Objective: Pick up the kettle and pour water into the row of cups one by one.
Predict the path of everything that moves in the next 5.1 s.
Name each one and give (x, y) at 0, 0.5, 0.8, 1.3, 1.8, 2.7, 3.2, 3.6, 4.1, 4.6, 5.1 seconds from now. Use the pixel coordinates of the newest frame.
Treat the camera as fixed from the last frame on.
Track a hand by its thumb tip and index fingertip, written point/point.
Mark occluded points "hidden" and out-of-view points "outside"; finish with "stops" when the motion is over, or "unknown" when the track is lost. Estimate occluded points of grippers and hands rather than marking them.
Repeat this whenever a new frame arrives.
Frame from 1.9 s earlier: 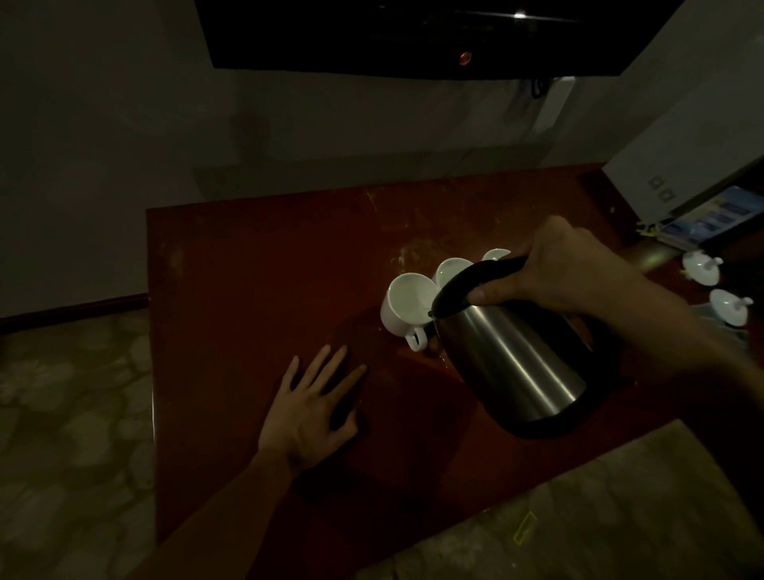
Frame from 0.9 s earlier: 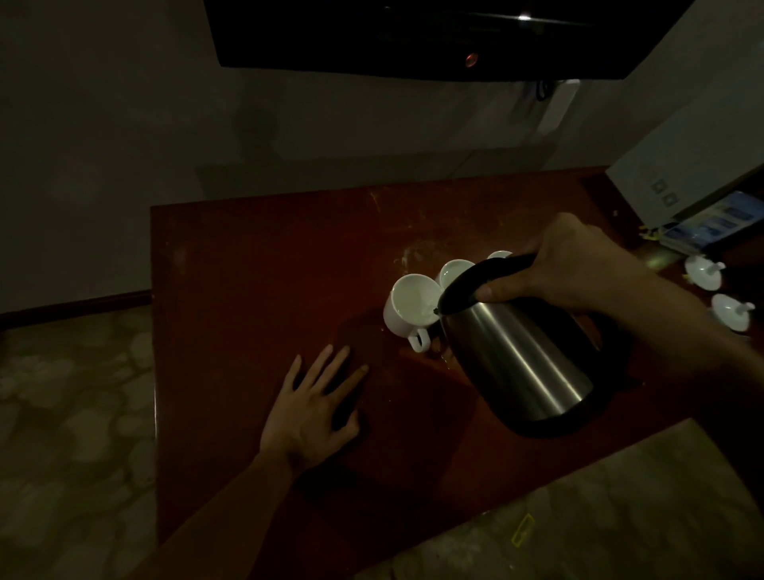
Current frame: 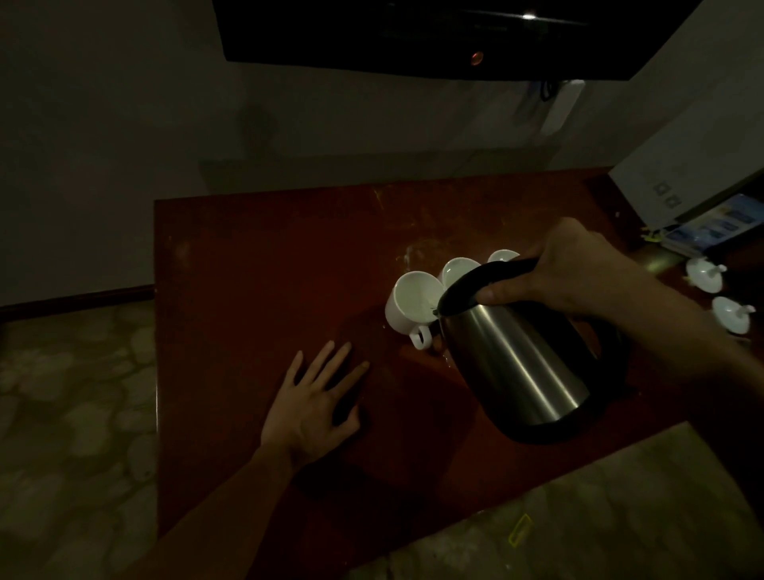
stainless steel kettle with black handle: (525, 356) (529, 353) (529, 349) (526, 347) (524, 348) (533, 347) (535, 341) (533, 343) (535, 340) (536, 335) (540, 333)
right hand: (472, 299)/(516, 295) (480, 297)/(522, 288) (481, 297)/(514, 289) (474, 292)/(506, 277) (471, 293)/(505, 284) (486, 299)/(503, 283) (479, 292)/(505, 278) (484, 296)/(508, 279) (482, 294)/(513, 271) (483, 291)/(505, 263) (492, 294)/(507, 268)

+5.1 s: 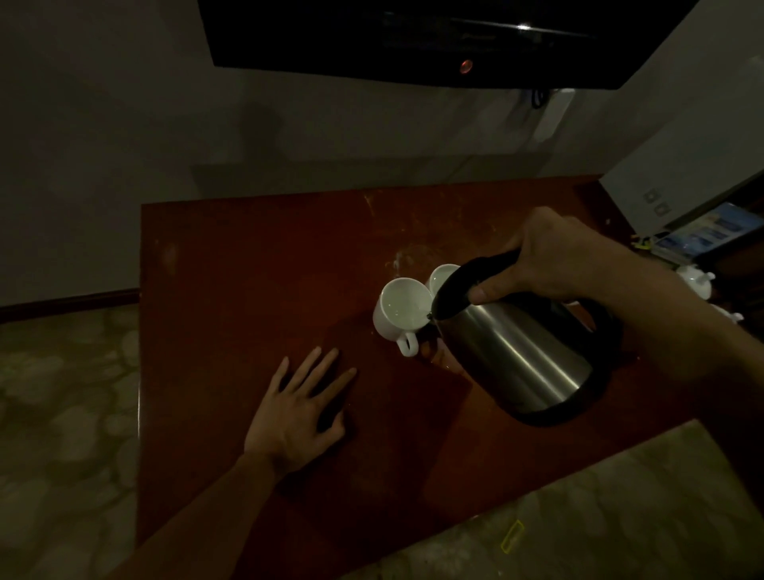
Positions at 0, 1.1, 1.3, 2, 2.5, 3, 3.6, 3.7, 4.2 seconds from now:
stainless steel kettle with black handle: (519, 343) (533, 326) stops
right hand: (469, 305)/(490, 276) (478, 287)/(501, 264) (480, 282)/(497, 255) (472, 281)/(494, 259) (470, 284)/(495, 263) stops

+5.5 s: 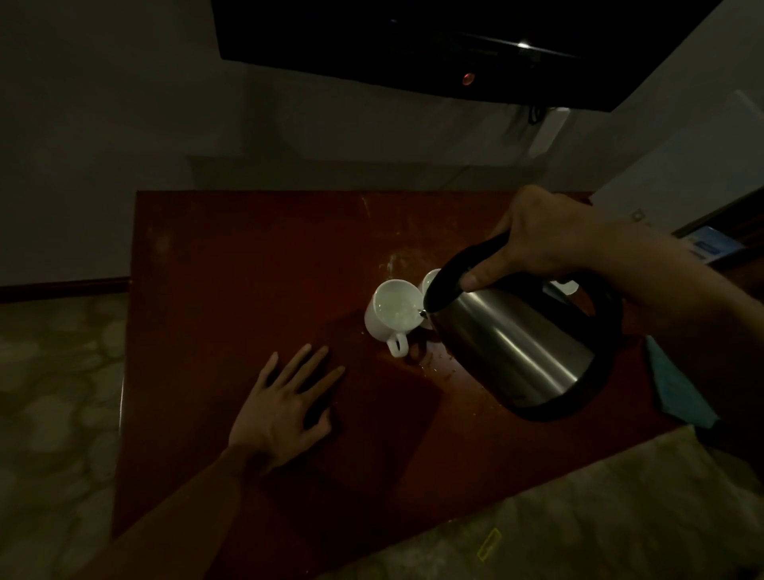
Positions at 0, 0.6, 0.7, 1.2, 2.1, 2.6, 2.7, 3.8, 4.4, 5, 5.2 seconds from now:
stainless steel kettle with black handle: (518, 336) (517, 335) (515, 335) (517, 331) (511, 327) (513, 326) (513, 327) (510, 321) (515, 320) stops
right hand: (463, 292)/(484, 260) (464, 294)/(488, 262) (462, 294)/(485, 266) (458, 286)/(482, 253) (448, 283)/(480, 253) (447, 280)/(483, 259) (449, 281)/(485, 257) (448, 277)/(482, 242) (449, 274)/(480, 241) (454, 275)/(483, 245) (451, 272)/(485, 248)

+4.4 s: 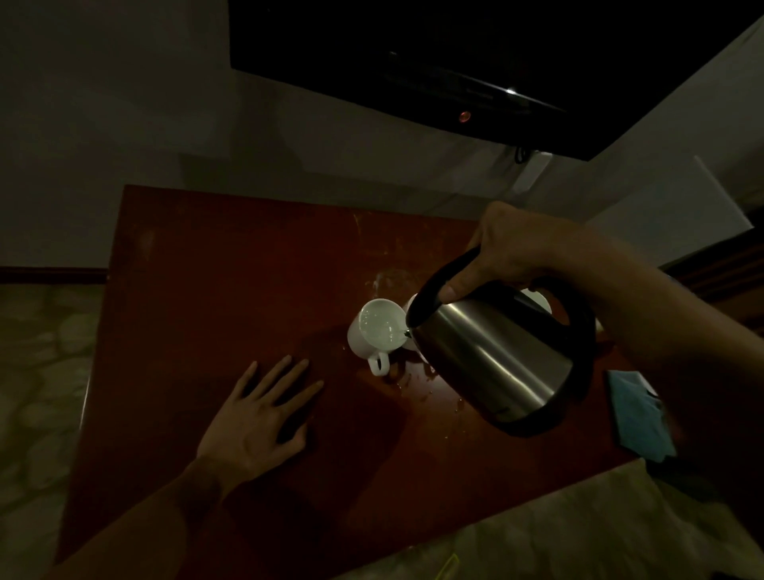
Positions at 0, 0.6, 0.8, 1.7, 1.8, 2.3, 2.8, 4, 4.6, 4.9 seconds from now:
stainless steel kettle with black handle: (498, 350) (502, 351) (500, 350) (493, 350) (491, 350) (493, 347) (494, 347) (480, 338) (479, 369) (497, 373)
right hand: (440, 301)/(470, 271) (445, 303)/(472, 276) (442, 299)/(474, 279) (435, 299)/(465, 282) (432, 301)/(465, 281) (432, 296)/(462, 279) (435, 300)/(462, 276) (431, 284)/(465, 273) (480, 318)/(486, 308) (504, 342)/(512, 320)

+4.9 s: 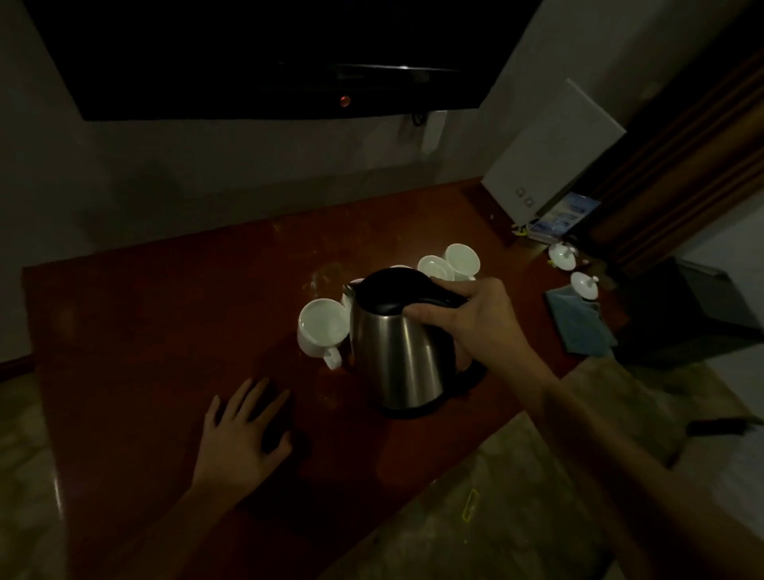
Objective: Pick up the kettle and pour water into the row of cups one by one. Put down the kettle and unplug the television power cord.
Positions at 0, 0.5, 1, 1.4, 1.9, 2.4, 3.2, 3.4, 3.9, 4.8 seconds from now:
stainless steel kettle with black handle: (406, 342) (475, 345) (543, 336) (570, 305) (545, 276) stops
left hand: (290, 435)/(282, 393) (386, 410)/(366, 359) (492, 385)/(462, 342) (551, 324)/(525, 288) (561, 290)/(529, 263) (576, 273)/(545, 244) outside outside outside outside/(740, 77)
right hand: (409, 312)/(417, 288) (521, 325)/(516, 299) (620, 323)/(595, 298) (614, 284)/(631, 289) (593, 260)/(587, 246) (599, 267)/(589, 256) outside outside outside outside

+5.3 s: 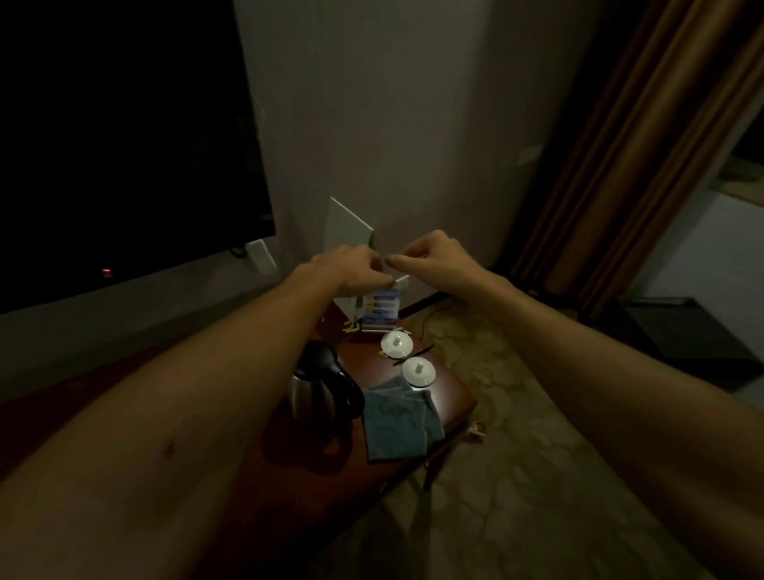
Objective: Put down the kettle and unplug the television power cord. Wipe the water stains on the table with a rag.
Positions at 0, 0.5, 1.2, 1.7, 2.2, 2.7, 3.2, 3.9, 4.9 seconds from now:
folded blue-green rag: (400, 421) (400, 421) (398, 408) (399, 411) (383, 440) (267, 502) (163, 549) (233, 494) outside
left hand: (392, 281)/(382, 273) (427, 377)/(417, 372) (412, 437)/(403, 402) (401, 470)/(395, 413) (373, 488)/(378, 446) (255, 567)/(263, 507) outside/(148, 558) (224, 535)/(212, 493) outside
right hand: (387, 256)/(395, 268) (416, 363)/(423, 368) (406, 437)/(405, 406) (407, 463)/(404, 409) (387, 481)/(386, 448) (271, 542)/(272, 501) (153, 569)/(169, 525) (229, 517)/(231, 480) outside

